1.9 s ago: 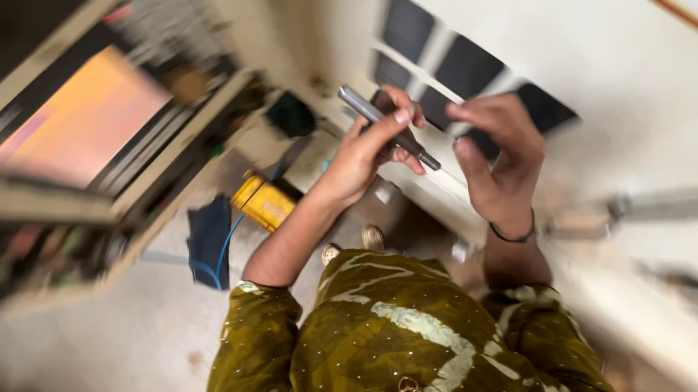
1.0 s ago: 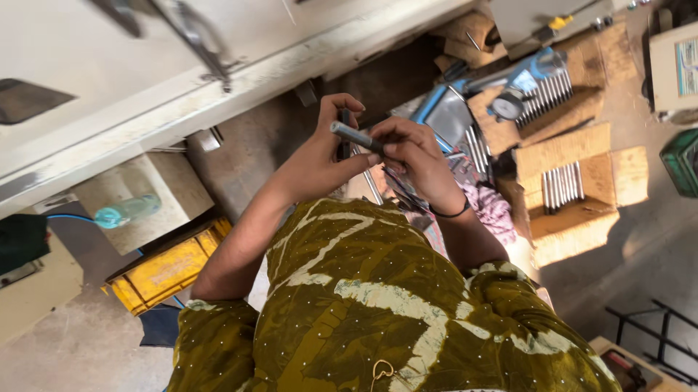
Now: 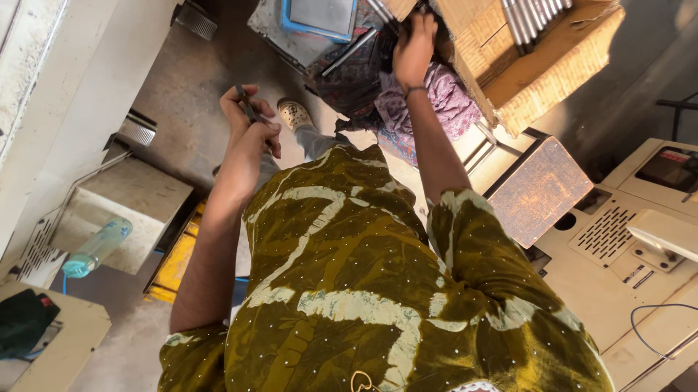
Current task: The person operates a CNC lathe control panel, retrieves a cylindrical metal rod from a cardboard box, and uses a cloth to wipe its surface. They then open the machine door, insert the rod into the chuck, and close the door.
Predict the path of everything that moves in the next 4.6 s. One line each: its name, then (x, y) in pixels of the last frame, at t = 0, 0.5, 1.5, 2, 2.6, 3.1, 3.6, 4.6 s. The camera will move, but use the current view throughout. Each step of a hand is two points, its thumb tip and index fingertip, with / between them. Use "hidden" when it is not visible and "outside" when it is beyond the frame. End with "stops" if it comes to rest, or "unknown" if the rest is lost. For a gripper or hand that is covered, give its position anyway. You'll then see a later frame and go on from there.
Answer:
machined steel rod: (349, 52) (360, 44) (318, 18) (257, 133) (284, 201) (295, 195) (276, 185) (363, 56)
dark metal snap gauge: (250, 109) (273, 124) (260, 127) (262, 95) (290, 111) (313, 128) (299, 129) (356, 70)
left hand: (269, 129)/(251, 91) (303, 147)/(272, 102) (295, 133)/(238, 102) (311, 106)/(237, 81) (347, 127)/(270, 90) (356, 139)/(286, 94) (332, 135)/(277, 92) (366, 89)/(343, 51)
right hand: (404, 22)/(409, 9) (367, 49)/(356, 39) outside (304, 23)/(292, 11) (327, 104)/(306, 96) (318, 101)/(342, 100) (300, 100)/(310, 113) (368, 71)/(369, 73)

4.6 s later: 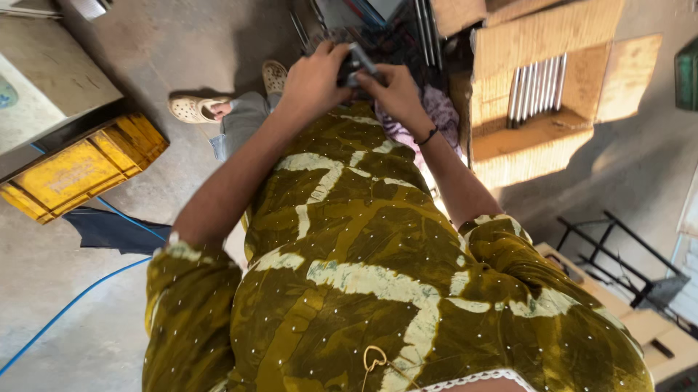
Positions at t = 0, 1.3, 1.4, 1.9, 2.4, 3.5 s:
machined steel rod: (364, 61) (396, 60) (396, 57) (332, 29) outside (237, 67)
dark metal snap gauge: (348, 71) (352, 65) (353, 62) (311, 46) (226, 41) (241, 50)
left hand: (348, 94)/(344, 45) (352, 86)/(343, 50) (356, 79)/(345, 47) (320, 78)/(300, 13) (183, 9)/(224, 1) (205, 12)/(246, 23)
right hand: (358, 79)/(358, 81) (387, 83)/(387, 87) (385, 81)/(387, 83) (313, 66)/(320, 53) (287, 18)/outside (260, 72)/(257, 64)

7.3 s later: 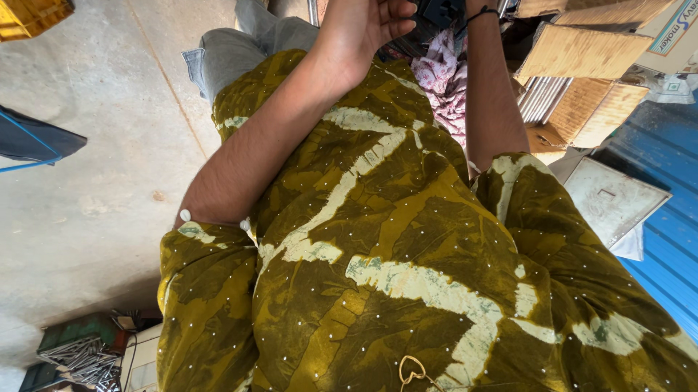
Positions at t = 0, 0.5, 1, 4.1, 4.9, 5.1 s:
cylindrical steel rod blank: hidden hidden hidden (497, 98) (485, 76) (486, 81)

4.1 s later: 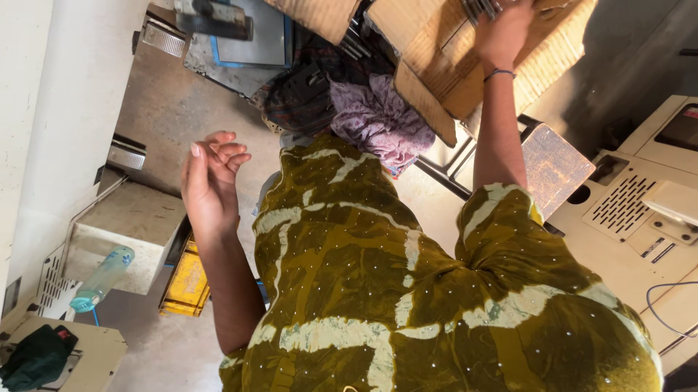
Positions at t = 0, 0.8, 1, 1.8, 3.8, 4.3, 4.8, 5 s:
cylindrical steel rod blank: (487, 8) (457, 6) (467, 2) (177, 131) outside outside outside outside
left hand: (194, 144)/(217, 153) (197, 136)/(223, 123) (189, 125)/(215, 108) (166, 202)/(155, 175) unknown
right hand: outside (438, 4)/outside (433, 20)/(471, 5) (186, 133)/(172, 134) outside outside outside outside

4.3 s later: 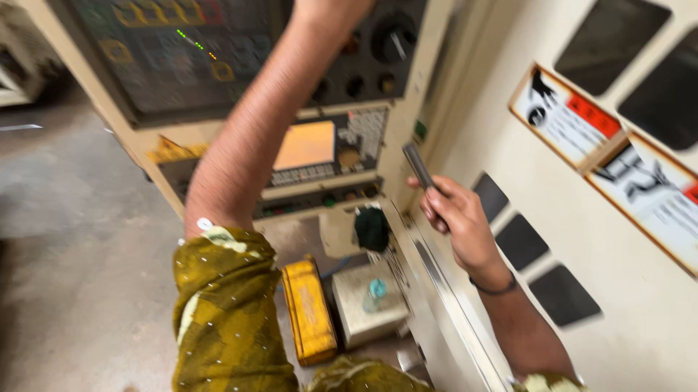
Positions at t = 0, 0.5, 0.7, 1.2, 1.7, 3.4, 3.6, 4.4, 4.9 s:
cylindrical steel rod blank: (423, 180) (413, 175) (460, 203) outside outside outside (551, 323) (567, 220) (580, 241)
left sliding lathe door: (567, 196) (567, 196) (567, 196) (567, 196) (554, 350) hidden (468, 221) (439, 142) (435, 142)
right hand: (431, 193)/(411, 186) (422, 188)/(402, 180) (467, 214)/(441, 205) outside outside outside (576, 338)/(560, 320) (613, 226)/(602, 221) (614, 258)/(598, 236)

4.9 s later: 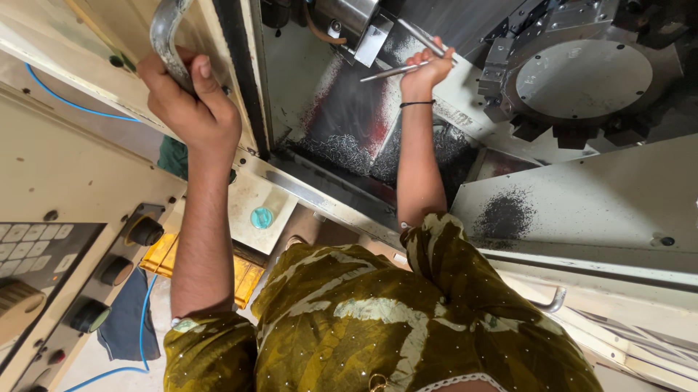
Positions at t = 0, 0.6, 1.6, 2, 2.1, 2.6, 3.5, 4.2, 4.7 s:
cylindrical steel rod blank: (424, 40) (411, 29) (406, 28) (403, 26) (405, 26) (407, 28) hidden hidden hidden
stepped steel rod: (394, 72) (386, 69) (386, 100) (383, 92) (379, 93) (384, 95) (497, 251) outside outside
left sliding lathe door: (164, 60) (158, 69) (161, 71) (153, 65) (153, 53) (149, 58) hidden hidden hidden
left hand: (199, 57)/(181, 55) (201, 59)/(183, 55) (195, 55)/(180, 53) (189, 59)/(174, 55) (185, 65)/(172, 61) (181, 67)/(169, 64) unknown
right hand: (462, 47)/(440, 25) (451, 24)/(424, 9) (416, 35)/(421, 20) (422, 32)/(420, 21) (423, 34)/(422, 23) (422, 34)/(421, 20) (519, 253)/(490, 237) outside unknown

